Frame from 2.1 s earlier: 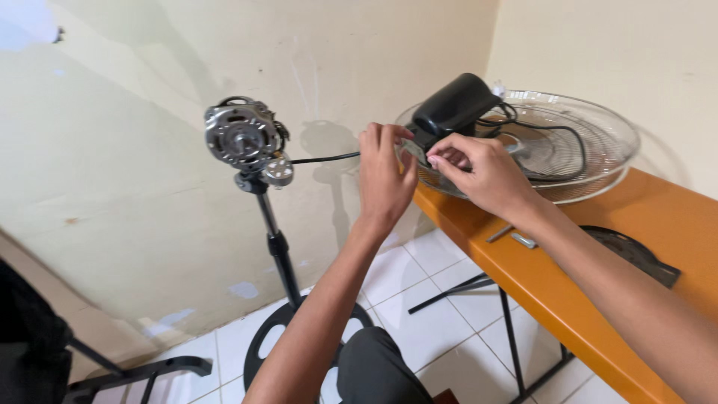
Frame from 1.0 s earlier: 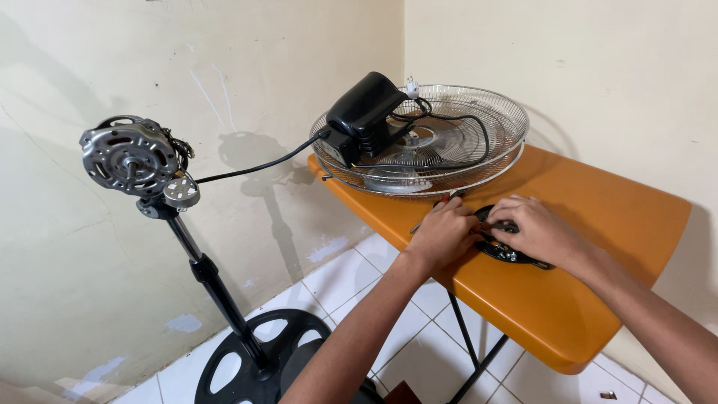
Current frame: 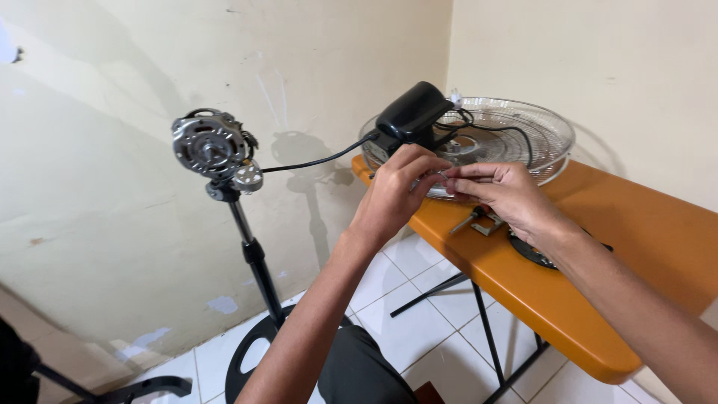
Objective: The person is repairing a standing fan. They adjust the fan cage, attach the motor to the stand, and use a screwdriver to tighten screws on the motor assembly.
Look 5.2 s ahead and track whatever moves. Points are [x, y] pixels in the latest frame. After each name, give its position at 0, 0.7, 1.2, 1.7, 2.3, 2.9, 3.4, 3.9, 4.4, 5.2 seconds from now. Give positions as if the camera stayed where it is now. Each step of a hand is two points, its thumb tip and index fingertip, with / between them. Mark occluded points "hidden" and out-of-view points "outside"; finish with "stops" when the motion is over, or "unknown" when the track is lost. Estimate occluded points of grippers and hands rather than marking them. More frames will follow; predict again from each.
small silver bolt: [447, 174] [282, 160] [230, 154] [221, 149] [225, 152] [224, 159] stops
left hand: [440, 179]/[443, 166] [275, 163]/[274, 163] [221, 156]/[221, 161] [210, 153]/[215, 149] [220, 159]/[224, 151] [214, 159]/[227, 166] [219, 165]/[222, 160] [217, 165]/[221, 168] [217, 165]/[225, 173] [213, 164]/[226, 172]
right hand: [459, 184]/[449, 176] [297, 163]/[292, 150] [245, 161]/[242, 141] [233, 153]/[230, 133] [232, 155]/[230, 138] [235, 162]/[233, 149] [237, 163]/[234, 150] stops

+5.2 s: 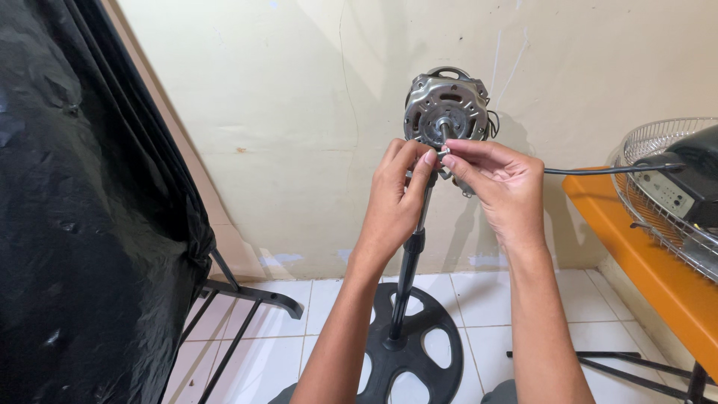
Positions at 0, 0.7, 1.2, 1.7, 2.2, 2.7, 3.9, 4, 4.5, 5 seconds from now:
standing fan with exposed metal motor: [447, 109] [447, 109] [447, 109] [447, 109] [455, 121] [456, 123] [453, 128] [453, 127] [460, 128] [456, 132]
small silver nut: [447, 151] [452, 150] [452, 149] [461, 136] hidden hidden hidden hidden hidden hidden
left hand: [432, 151]/[435, 163] [438, 156]/[439, 147] [434, 152]/[433, 154] [428, 148]/[426, 144] [450, 100]/[446, 91] [447, 99]/[443, 96] [441, 98]/[434, 100] [437, 96]/[433, 96] [439, 101]/[435, 101] [435, 103]/[433, 102]
right hand: [450, 162]/[453, 141] [454, 160]/[458, 139] [453, 160]/[456, 136] [468, 136]/[462, 124] [480, 90]/[481, 72] [477, 96]/[478, 80] [470, 104]/[474, 92] [471, 104]/[476, 91] [489, 97]/[496, 83] [490, 107]/[497, 91]

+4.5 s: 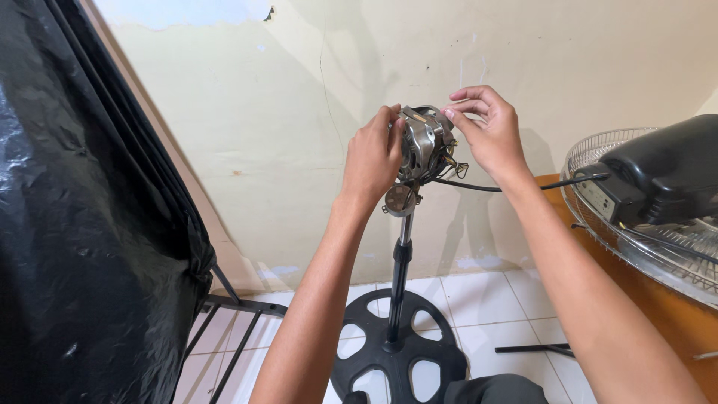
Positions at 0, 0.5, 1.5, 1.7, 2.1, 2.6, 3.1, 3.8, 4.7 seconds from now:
small silver bolt: hidden hidden [398, 126] [400, 136] [409, 145] [414, 146] [417, 147] stops
small silver nut: hidden hidden [433, 132] [430, 138] [426, 145] [434, 147] stops
left hand: [400, 119]/[398, 118] [398, 120]/[397, 119] [392, 127]/[387, 126] [390, 137]/[393, 133] [399, 148]/[401, 142] [403, 151]/[409, 142] [408, 150]/[406, 126] [407, 152]/[400, 124] [408, 150]/[397, 130]
right hand: [447, 112]/[452, 99] [449, 120]/[454, 106] [443, 144]/[439, 130] [435, 143]/[431, 132] [433, 151]/[427, 135] [441, 151]/[438, 141] [434, 156]/[435, 140] [438, 153]/[436, 136] [438, 155]/[443, 141]

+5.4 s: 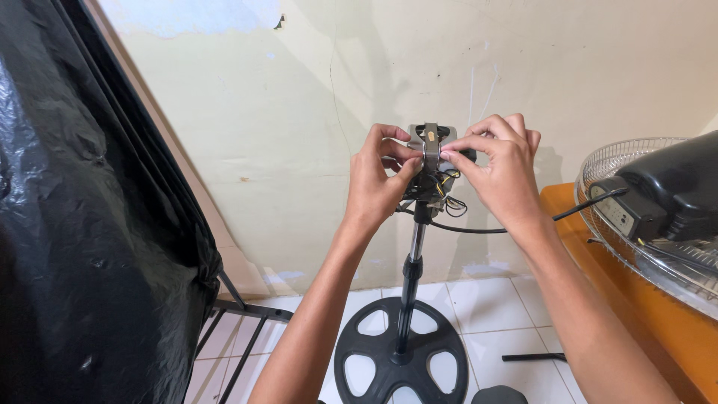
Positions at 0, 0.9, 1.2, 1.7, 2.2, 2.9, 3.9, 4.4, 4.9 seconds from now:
left hand: [417, 158]/[405, 137] [413, 156]/[405, 137] [414, 157]/[405, 137] [412, 157]/[403, 138] [412, 156]/[405, 137] [417, 173]/[410, 158] [426, 175]/[420, 173] [424, 179]/[427, 174] [422, 174]/[418, 178]
right hand: [443, 159]/[446, 150] [440, 160]/[447, 153] [445, 162]/[442, 153] [450, 179]/[444, 166] [448, 176]/[442, 165] [448, 185]/[445, 160] stops

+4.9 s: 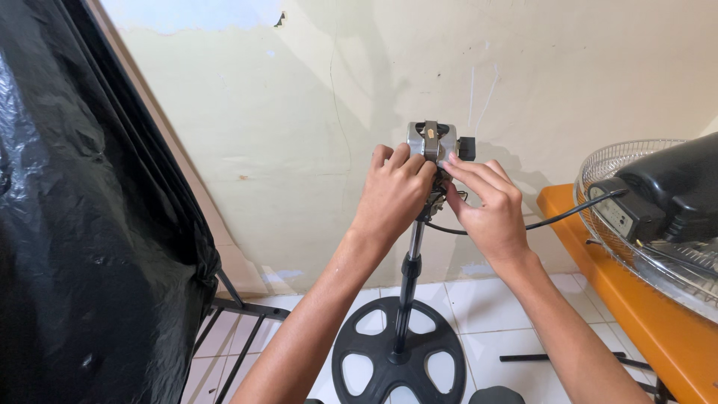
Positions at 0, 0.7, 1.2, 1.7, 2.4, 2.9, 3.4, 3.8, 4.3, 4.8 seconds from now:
small silver nut: hidden hidden hidden [505, 166] outside outside outside outside outside outside
left hand: [425, 176]/[422, 180] [427, 173]/[420, 177] [435, 175]/[432, 170] [497, 171]/[494, 169] outside [662, 343]/[687, 333] [642, 318]/[651, 309] [649, 323]/[692, 306] [652, 327]/[698, 308] [637, 331]/[655, 299]
right hand: [451, 189]/[444, 162] [451, 189]/[446, 161] [452, 178]/[449, 165] [511, 171]/[501, 168] outside outside outside outside outside outside

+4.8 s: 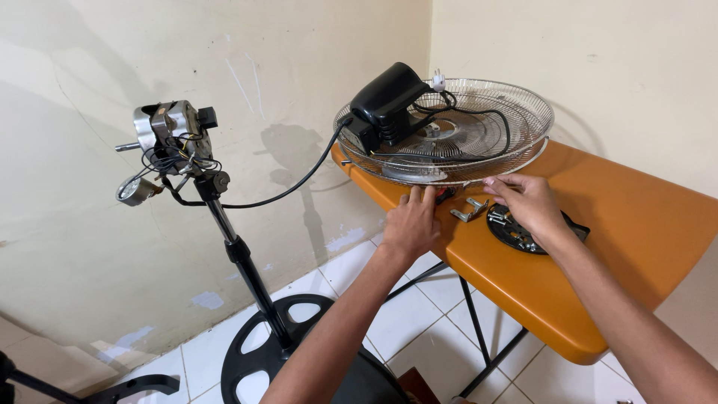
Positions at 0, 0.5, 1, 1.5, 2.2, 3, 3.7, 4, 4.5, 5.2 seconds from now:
red and black screwdriver: [443, 195] [423, 204] [339, 181] [111, 167] [93, 167] [92, 141] stops
small silver nut: [488, 181] [462, 182] [357, 151] [252, 165] [218, 138] [225, 120] [217, 119] stops
left hand: [429, 223]/[428, 196] [420, 214]/[407, 211] [351, 185]/[351, 190] [181, 162]/[177, 155] [176, 177]/[177, 164] [131, 152]/[131, 151] [134, 152]/[136, 149] [132, 151]/[138, 149] [131, 151]/[140, 151] [132, 153]/[143, 154]
right hand: [491, 181]/[487, 181] [465, 187]/[467, 182] [361, 154]/[360, 151] [254, 166]/[253, 169] [220, 144]/[217, 139] [229, 127]/[224, 115] [223, 124]/[213, 110] [221, 124]/[214, 111] [223, 128]/[218, 113] [219, 128]/[211, 113]

